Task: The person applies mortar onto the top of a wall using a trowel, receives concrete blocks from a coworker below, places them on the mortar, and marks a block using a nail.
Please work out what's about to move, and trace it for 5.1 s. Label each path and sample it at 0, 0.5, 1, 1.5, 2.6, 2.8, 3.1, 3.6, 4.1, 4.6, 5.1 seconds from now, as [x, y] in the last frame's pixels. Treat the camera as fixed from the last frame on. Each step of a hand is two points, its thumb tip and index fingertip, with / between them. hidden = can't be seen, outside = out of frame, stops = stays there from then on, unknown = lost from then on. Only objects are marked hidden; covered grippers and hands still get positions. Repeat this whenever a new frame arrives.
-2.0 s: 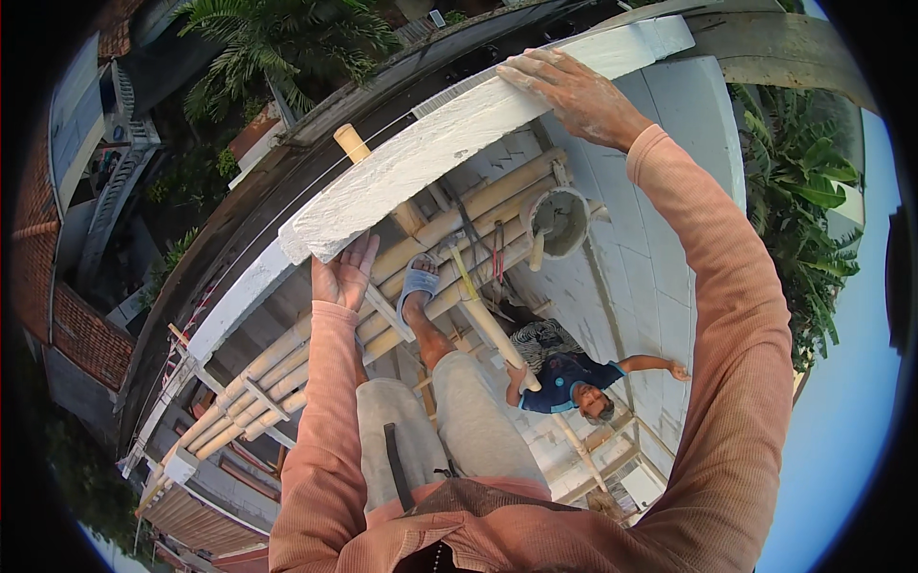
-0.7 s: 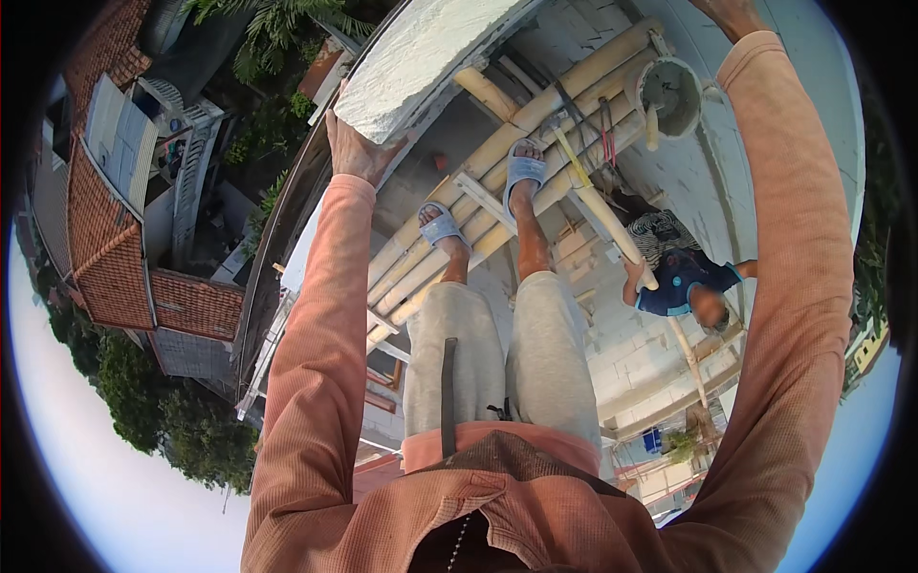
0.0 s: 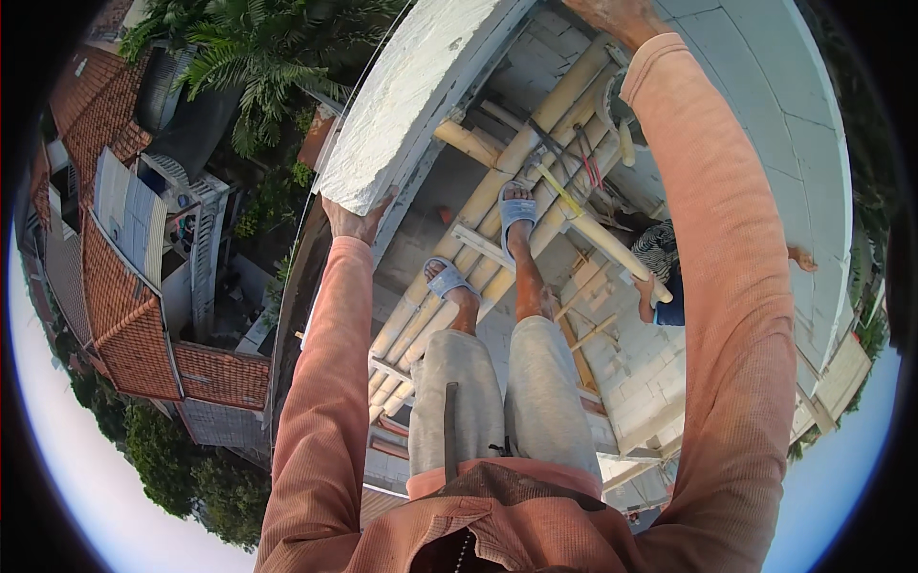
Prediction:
long white concrete block: [416, 79] [440, 46] [432, 50] [444, 32] [452, 33] [457, 36] [454, 38] [457, 40] [453, 51] stops
left hand: [387, 196]/[360, 167] [381, 194]/[356, 175] [382, 195]/[355, 176] [396, 186]/[372, 162] [409, 195]/[370, 159] stops

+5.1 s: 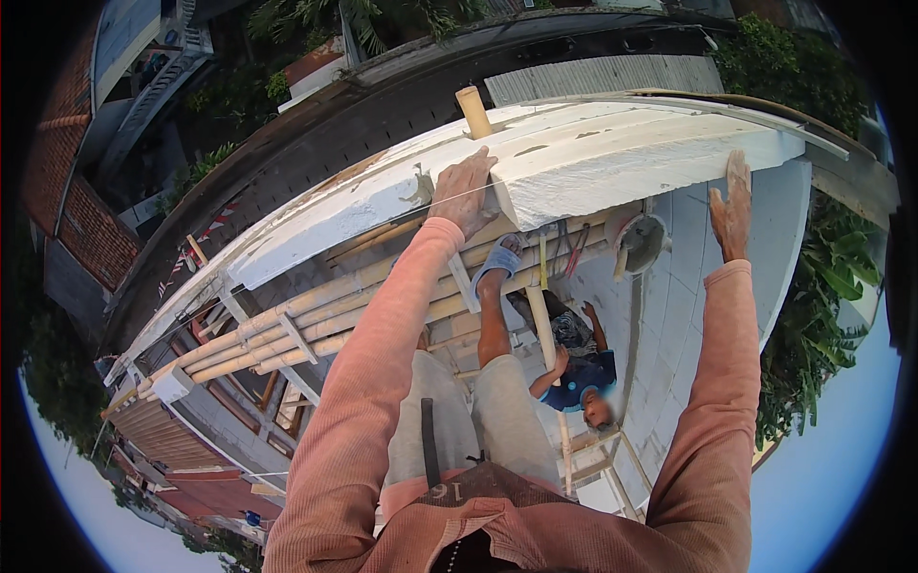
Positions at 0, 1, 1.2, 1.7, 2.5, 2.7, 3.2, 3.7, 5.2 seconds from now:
mortar trowel with wooden handle: [624, 252] [624, 252] [624, 252] [624, 252] [631, 255] [636, 274] [603, 215] [606, 237] [622, 180]
long white concrete block: [645, 166] [597, 151] stops
left hand: [489, 214]/[495, 156] [487, 207]/[494, 166] [469, 205]/[480, 163] [456, 198]/[438, 170] [471, 197]/[443, 171] [467, 195]/[436, 166] [458, 188]/[429, 162] [450, 194]/[421, 165] [471, 201]/[445, 173]
right hand: [718, 192]/[734, 152] [707, 197]/[720, 181] [693, 219]/[714, 205] [624, 271]/[634, 267] [618, 263]/[613, 268] [623, 284]/[622, 284] [581, 192]/[588, 209] [595, 235]/[589, 231] [632, 213]/[609, 199]

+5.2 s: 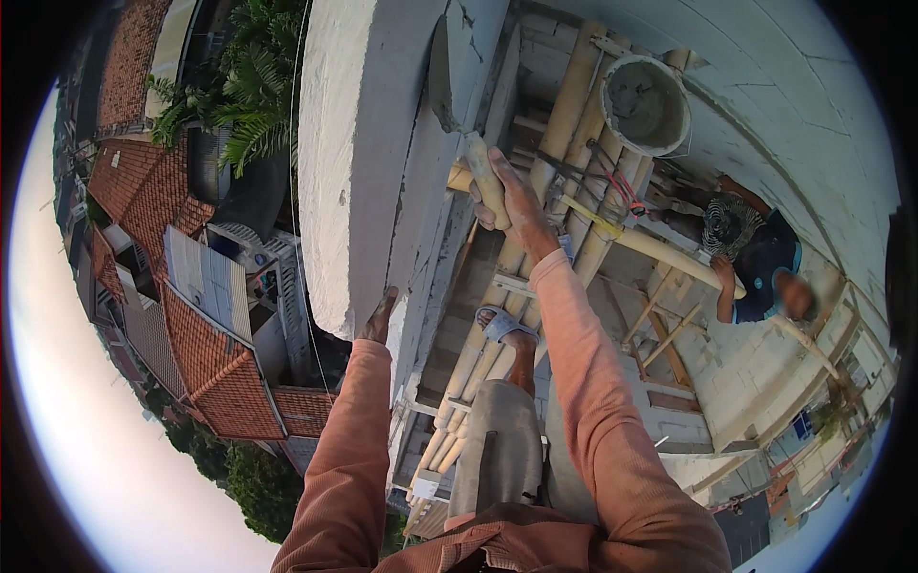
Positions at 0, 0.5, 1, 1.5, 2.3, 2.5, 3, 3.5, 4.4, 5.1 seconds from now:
mortar trowel with wooden handle: [463, 132] [505, 58] [471, 6] [669, 152] [650, 125] [664, 142] [630, 18] outside [467, 90] [478, 332]
left hand: [397, 290]/[379, 280] [401, 285]/[385, 274] [400, 281]/[381, 269] [400, 283]/[383, 272] [388, 299]/[378, 287] [385, 303]/[378, 287] [399, 288]/[382, 275] [403, 280]/[383, 266] [404, 281]/[374, 259] [403, 287]/[368, 258]
right hand: [500, 151]/[469, 169] [548, 83]/[495, 107] [556, 27]/[469, 65] [665, 162]/[676, 173] [663, 131]/[670, 141] [684, 149]/[680, 156] [683, 108]/[656, 75] [581, 23]/outside [552, 147]/[542, 95] [515, 353]/[503, 339]

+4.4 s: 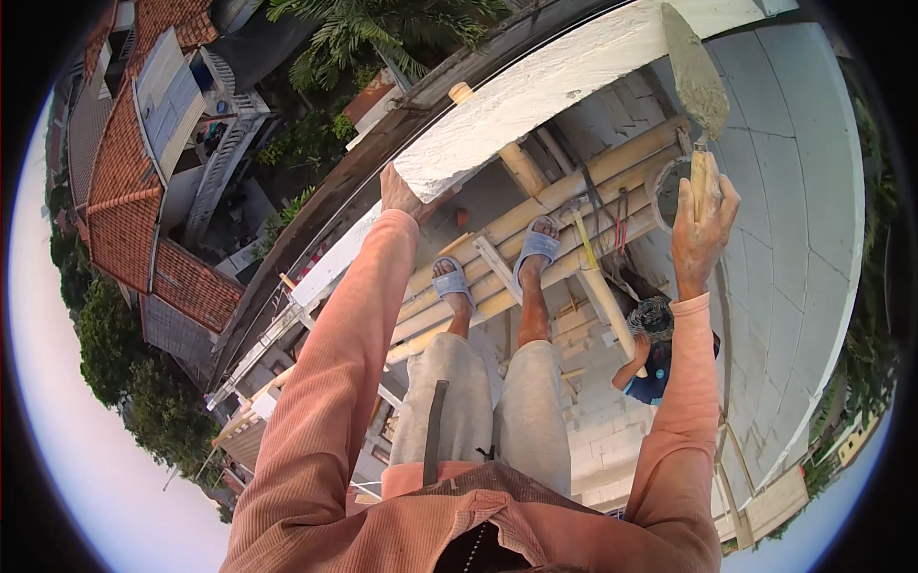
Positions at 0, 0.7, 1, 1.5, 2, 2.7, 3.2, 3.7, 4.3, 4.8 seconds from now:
mortar trowel with wooden handle: [701, 129] [539, 263] [529, 303] [449, 199] [502, 277] [478, 232] [460, 235] [463, 273] [462, 276] [481, 230]
left hand: [458, 187]/[444, 150] [450, 191]/[441, 147] [440, 199]/[406, 151] [403, 325]/[378, 305] [401, 355]/[379, 339] [410, 361]/[389, 345] unknown
right hand: [690, 186]/[713, 161] [545, 301]/[527, 286] [528, 341]/[524, 327] [454, 233]/[467, 215] [499, 304]/[516, 286] [461, 270]/[479, 268] [441, 270]/[457, 266] [441, 310]/[458, 303] [448, 313]/[467, 303] [469, 281]/[496, 269]

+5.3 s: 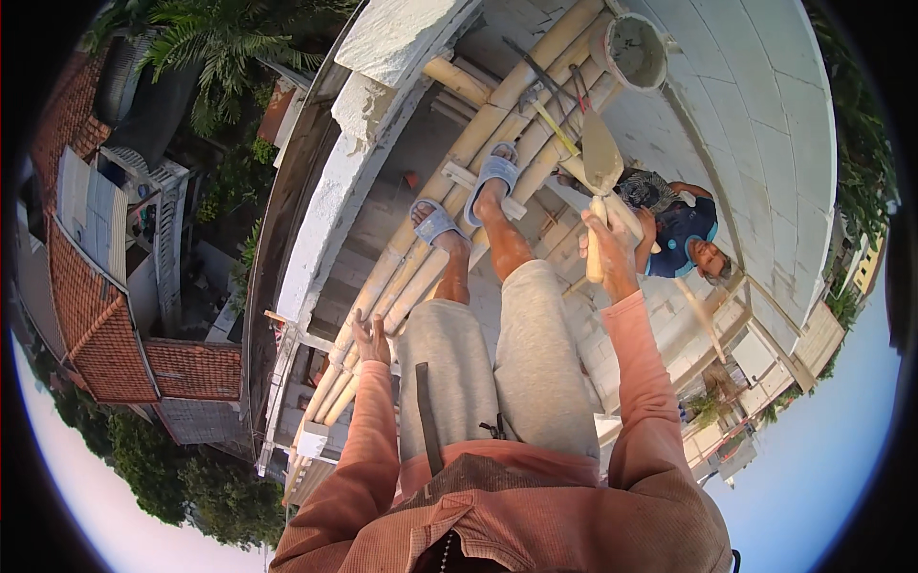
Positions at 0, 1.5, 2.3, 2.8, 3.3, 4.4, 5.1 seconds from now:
left hand: [376, 315]/[358, 309] [345, 220]/[298, 199] [336, 223]/[303, 200] [334, 227]/[298, 203] [330, 228]/[295, 204] [323, 251]/[305, 225] [388, 303]/[383, 289]
right hand: [587, 209]/[588, 206] [533, 288]/[533, 283] [480, 213]/[490, 202] [475, 206]/[490, 177] [473, 209]/[489, 174] [483, 191]/[494, 168] [489, 183]/[503, 163]

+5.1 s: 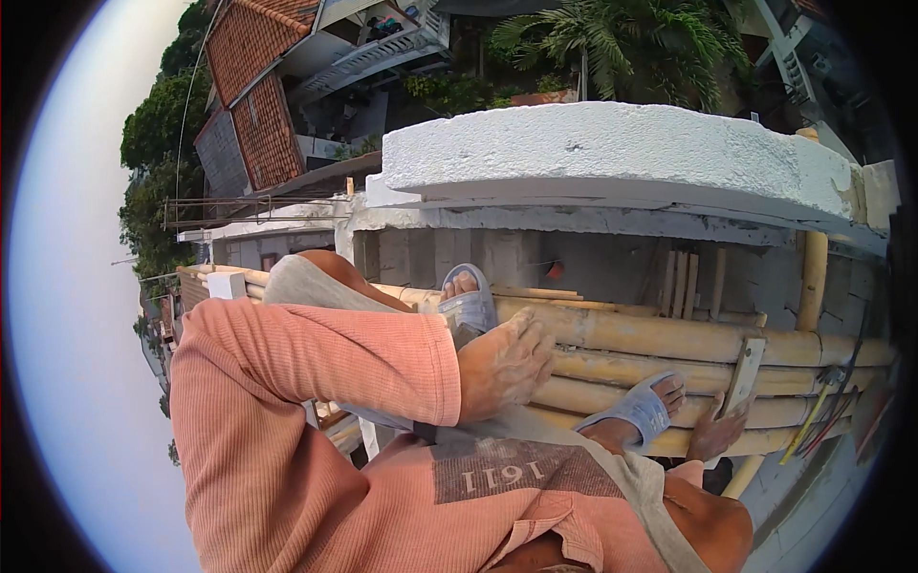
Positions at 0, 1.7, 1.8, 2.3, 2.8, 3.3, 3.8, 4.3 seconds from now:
left hand: [512, 377]/[530, 352] [523, 368]/[572, 337] [524, 364]/[574, 334] [536, 357]/[580, 327] [548, 347]/[587, 326] [554, 342]/[593, 323] stops

